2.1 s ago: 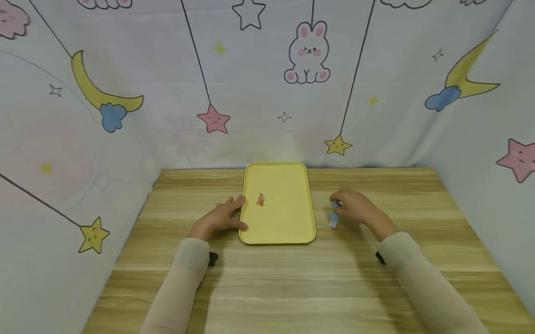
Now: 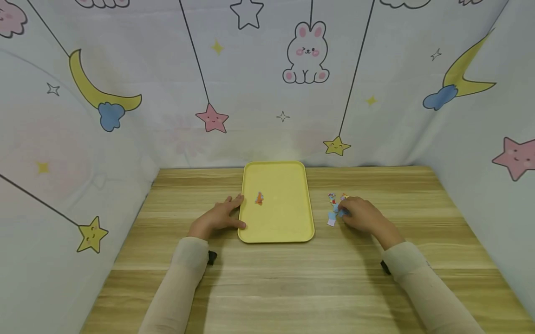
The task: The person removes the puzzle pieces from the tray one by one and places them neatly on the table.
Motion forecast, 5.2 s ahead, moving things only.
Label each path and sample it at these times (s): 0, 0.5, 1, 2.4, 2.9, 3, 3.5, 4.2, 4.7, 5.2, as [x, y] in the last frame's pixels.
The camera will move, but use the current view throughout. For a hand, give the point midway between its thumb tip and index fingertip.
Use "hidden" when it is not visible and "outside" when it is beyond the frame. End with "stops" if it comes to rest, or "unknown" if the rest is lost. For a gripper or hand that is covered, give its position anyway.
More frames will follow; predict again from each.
right hand: [334, 213] [334, 211] [317, 206] [281, 196] [270, 196] [269, 196] [260, 198] [254, 204] stops

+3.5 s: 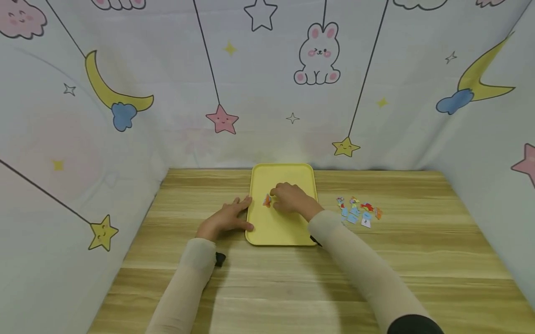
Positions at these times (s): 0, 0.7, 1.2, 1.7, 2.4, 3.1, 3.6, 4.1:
red-orange puzzle piece: [267, 200] [265, 201] [265, 202] [269, 201] [277, 202] [290, 201] [300, 201] [309, 203]
right hand: [268, 199] [262, 205] [263, 205] [265, 204] [272, 204] [285, 205] [293, 203] [302, 205]

